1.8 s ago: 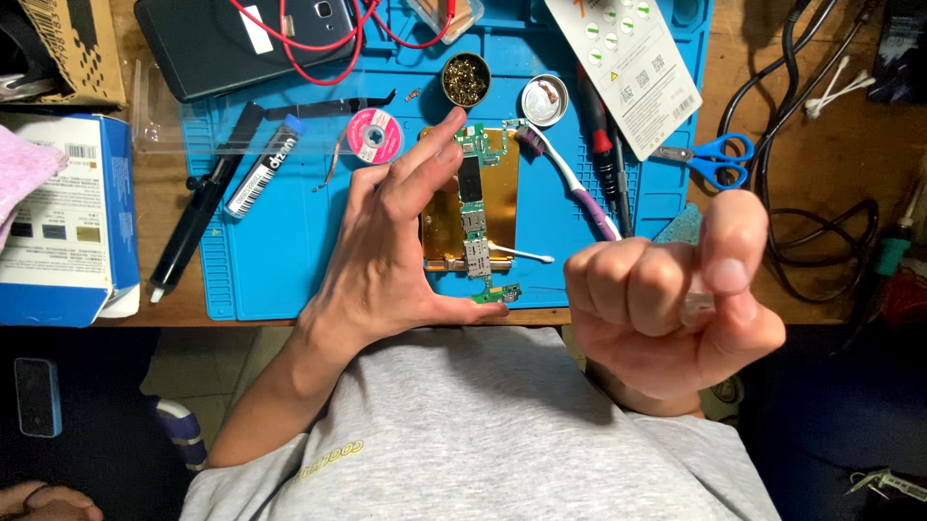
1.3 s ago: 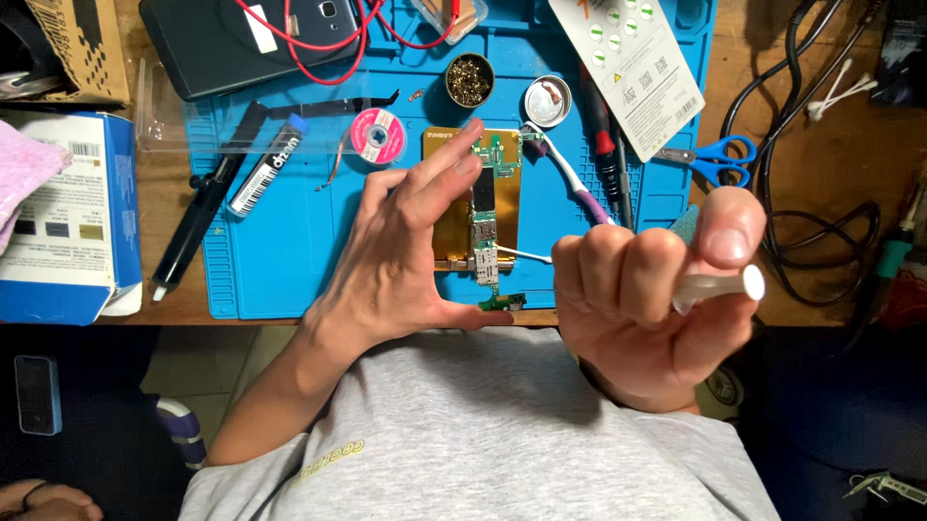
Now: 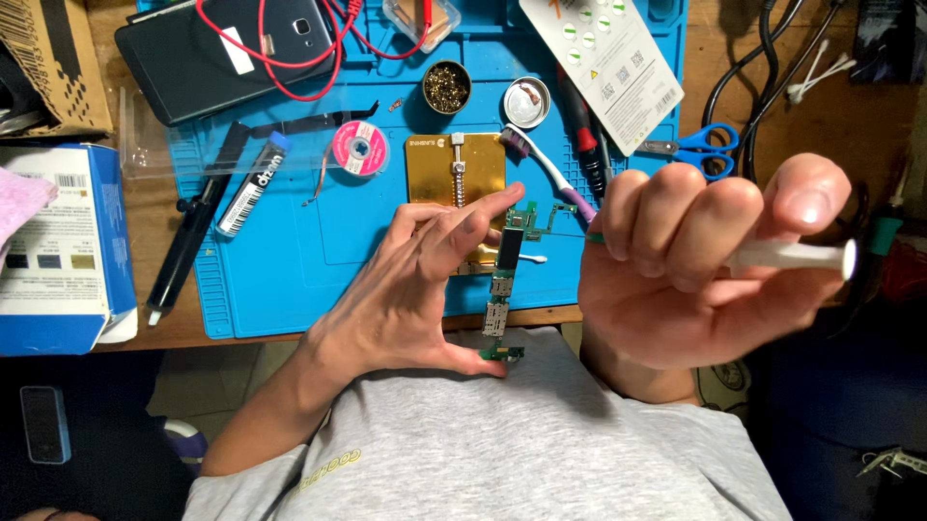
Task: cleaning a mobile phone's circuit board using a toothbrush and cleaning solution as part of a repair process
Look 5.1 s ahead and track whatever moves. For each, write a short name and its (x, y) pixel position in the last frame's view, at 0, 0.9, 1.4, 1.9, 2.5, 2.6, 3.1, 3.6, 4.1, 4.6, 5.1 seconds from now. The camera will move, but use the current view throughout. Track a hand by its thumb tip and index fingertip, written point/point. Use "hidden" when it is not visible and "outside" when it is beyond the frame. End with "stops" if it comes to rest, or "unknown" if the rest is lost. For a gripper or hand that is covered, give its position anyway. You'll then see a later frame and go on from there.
green phone circuit board: (505, 281) (508, 281) (508, 282) (501, 271) (430, 217) (424, 213) (410, 216) (413, 213) (417, 216) (425, 226) (435, 238)
syringe with green needle hub: (746, 255) (743, 270) (733, 293) (772, 275) (660, 284) (570, 265) (516, 203) (516, 215) stops
purple and white toothbrush: (562, 185) (562, 185) (562, 185) (562, 185) (562, 185) (562, 185) (561, 177) (576, 146) (548, 292) (505, 300) (534, 246)
left hand: (510, 386)/(482, 218) (509, 387)/(491, 227) (512, 390)/(497, 228) (510, 379)/(484, 211) (487, 321)/(355, 148) (489, 311)/(357, 148) (479, 311)/(351, 146) (478, 318)/(366, 131) (483, 323)/(367, 146) (483, 335)/(382, 161) (489, 354)/(389, 177)
right hand: (837, 288)/(776, 234) (810, 307)/(753, 254) (787, 302)/(760, 279) (830, 315)/(784, 262) (650, 268)/(624, 263) (556, 259)/(537, 252) (568, 200)/(594, 194) (583, 167)/(602, 163) (560, 303)/(564, 283) (523, 312)/(514, 293) (545, 257)/(556, 240)

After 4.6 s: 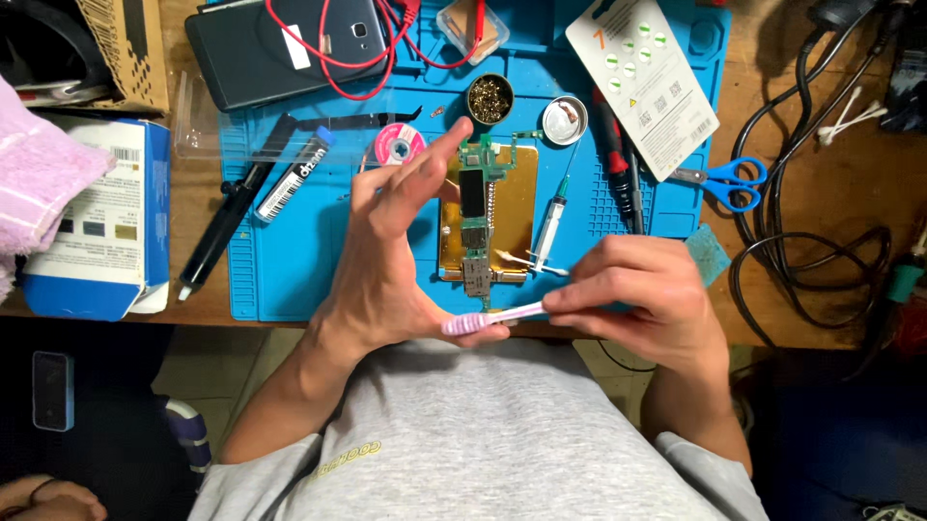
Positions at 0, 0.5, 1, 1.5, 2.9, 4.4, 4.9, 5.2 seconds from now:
green phone circuit board: (474, 229) (481, 241) (494, 255) (496, 256) (501, 261) (498, 272) stops
purple and white toothbrush: (539, 308) (572, 258) (558, 294) (552, 281) (550, 266) (623, 238) (647, 208) (650, 222)
left hand: (515, 339)/(446, 163) (517, 359)/(451, 178) (518, 371)/(476, 204) (520, 374)/(480, 206) (519, 380)/(486, 213) (512, 390)/(475, 221) stops
right hand: (555, 322)/(547, 303) (580, 270)/(592, 255) (577, 304)/(568, 290) (564, 291)/(563, 279) (563, 276)/(563, 259) (618, 246)/(636, 240) (644, 218)/(666, 212) (641, 230)/(664, 228)

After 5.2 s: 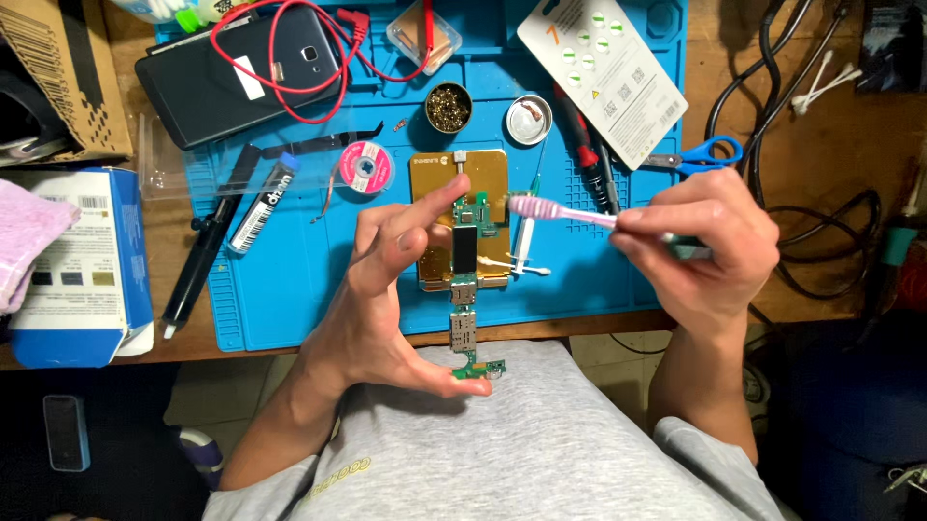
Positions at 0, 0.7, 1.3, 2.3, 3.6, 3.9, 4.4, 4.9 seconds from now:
green phone circuit board: (463, 285) (466, 284) (449, 267) (421, 250) (423, 229) (464, 229) (429, 257) (430, 263)
purple and white toothbrush: (605, 220) (566, 221) (525, 315) (544, 319) (475, 272) (500, 261) (482, 284) (481, 285)
left hand: (493, 401)/(427, 239) (494, 399)/(433, 242) (486, 374)/(400, 220) (470, 367)/(362, 202) (488, 317)/(391, 235) (504, 350)/(383, 234) (479, 343)/(371, 198) (479, 371)/(389, 213)
right hand: (609, 223)/(632, 220) (567, 223)/(590, 221) (537, 321)/(535, 302) (571, 329)/(557, 309) (441, 304)/(467, 287) (488, 267)/(500, 286) (467, 305)/(481, 315) (463, 301)/(476, 315)

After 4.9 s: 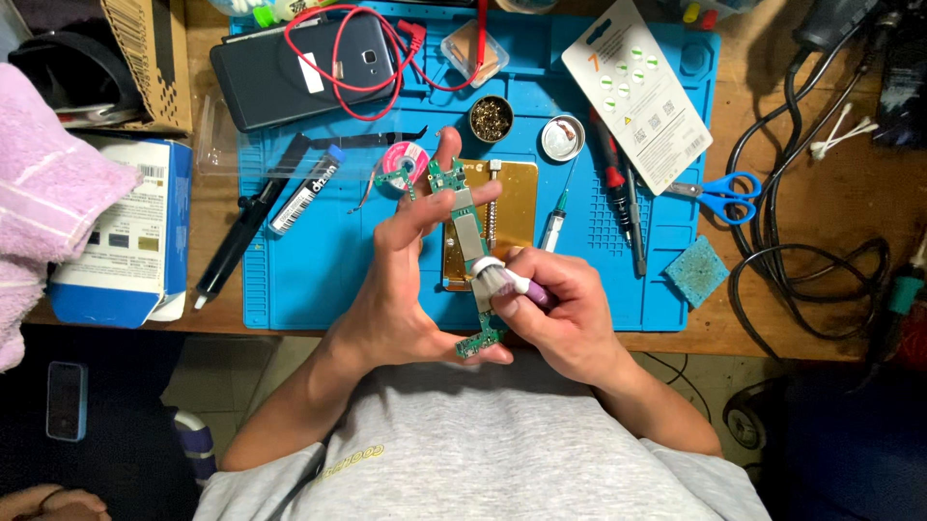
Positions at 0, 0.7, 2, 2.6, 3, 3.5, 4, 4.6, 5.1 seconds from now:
green phone circuit board: (474, 252) (463, 257) (461, 277) (492, 292) (493, 296) (478, 306) (485, 306) (484, 305) (495, 300)
purple and white toothbrush: (514, 281) (508, 337) (576, 254) (589, 227) (560, 244) (565, 237) (564, 233) (568, 239) (570, 255)
left hand: (510, 358)/(453, 196) (503, 361)/(439, 171) (490, 388)/(403, 200) (506, 394)/(414, 206) (507, 393)/(407, 206) (486, 409)/(383, 187) (493, 409)/(391, 185) (495, 411)/(386, 181) (506, 407)/(406, 181)
right hand: (497, 293)/(505, 309) (522, 338)/(514, 313) (595, 258)/(591, 236) (607, 236)/(605, 215) (574, 260)/(573, 231) (583, 246)/(584, 225) (580, 245)/(580, 224) (584, 253)/(590, 232) (590, 264)/(602, 248)

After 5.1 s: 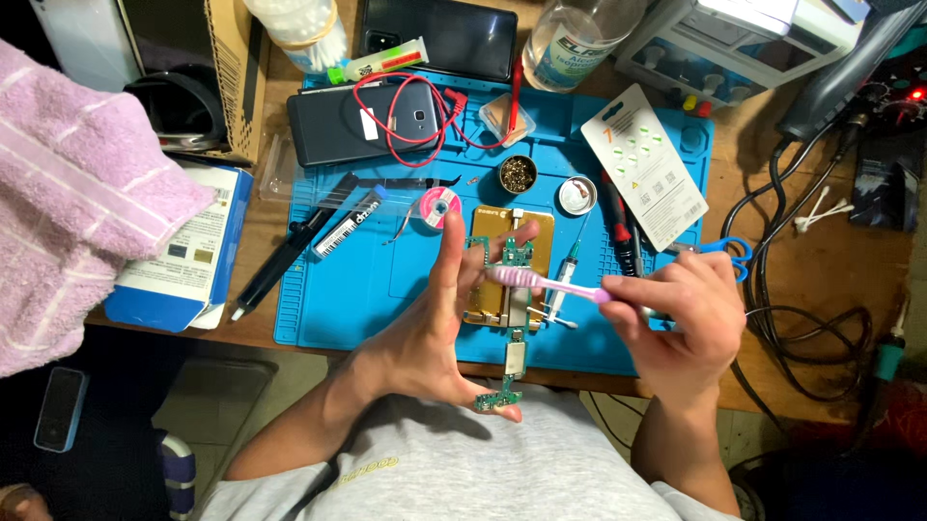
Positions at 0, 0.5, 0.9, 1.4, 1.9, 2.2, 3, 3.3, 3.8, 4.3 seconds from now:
purple and white toothbrush: (582, 291) (556, 288) (596, 267) (561, 263) (598, 250) (613, 246) (556, 276) (557, 264) (565, 274) (582, 270)
left hand: (519, 424)/(456, 215) (524, 418)/(460, 221) (516, 415)/(452, 215) (521, 413)/(453, 204) (514, 408)/(486, 218) (513, 415)/(481, 212) (510, 426)/(471, 214) (507, 430)/(470, 215) (505, 427)/(469, 216) (503, 428)/(456, 211)
right hand: (600, 299)/(610, 287) (570, 300)/(577, 283) (617, 283)/(630, 270) (580, 282)/(586, 272) (607, 275)/(615, 248) (626, 280)/(603, 251) (571, 291)/(567, 269) (575, 281)/(571, 261) (579, 290)/(577, 268) (599, 289)/(596, 266)

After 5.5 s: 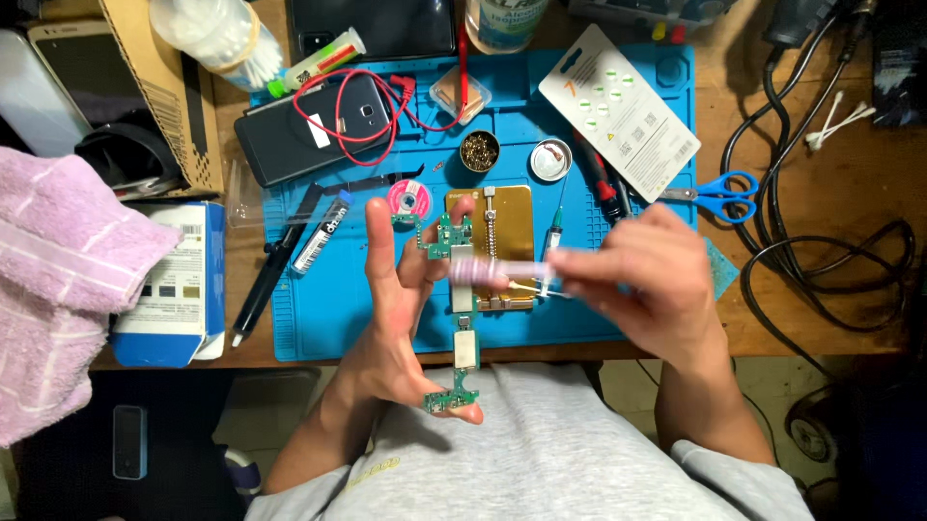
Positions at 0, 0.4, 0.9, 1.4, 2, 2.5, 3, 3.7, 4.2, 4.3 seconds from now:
green phone circuit board: (462, 313) (451, 306) (455, 313) (466, 317) (478, 322) (481, 326) (482, 325) (476, 327) (474, 309) (472, 307)
purple and white toothbrush: (545, 271) (540, 289) (552, 256) (547, 268) (542, 253) (543, 237) (532, 237) (520, 277) (529, 268) (536, 261)
left hand: (482, 421)/(376, 208) (472, 417)/(353, 209) (473, 422)/(366, 212) (484, 416)/(377, 222) (493, 417)/(390, 219) (493, 422)/(398, 225) (493, 417)/(401, 221) (494, 422)/(396, 218) (491, 406)/(390, 209) (496, 405)/(386, 215)
right hand: (561, 285)/(555, 262) (558, 301)/(548, 278) (566, 259)/(565, 241) (562, 280)/(556, 254) (559, 261)/(556, 240) (560, 243)/(559, 224) (547, 238)/(542, 222) (534, 285)/(525, 260) (542, 280)/(537, 252) (558, 277)/(550, 252)

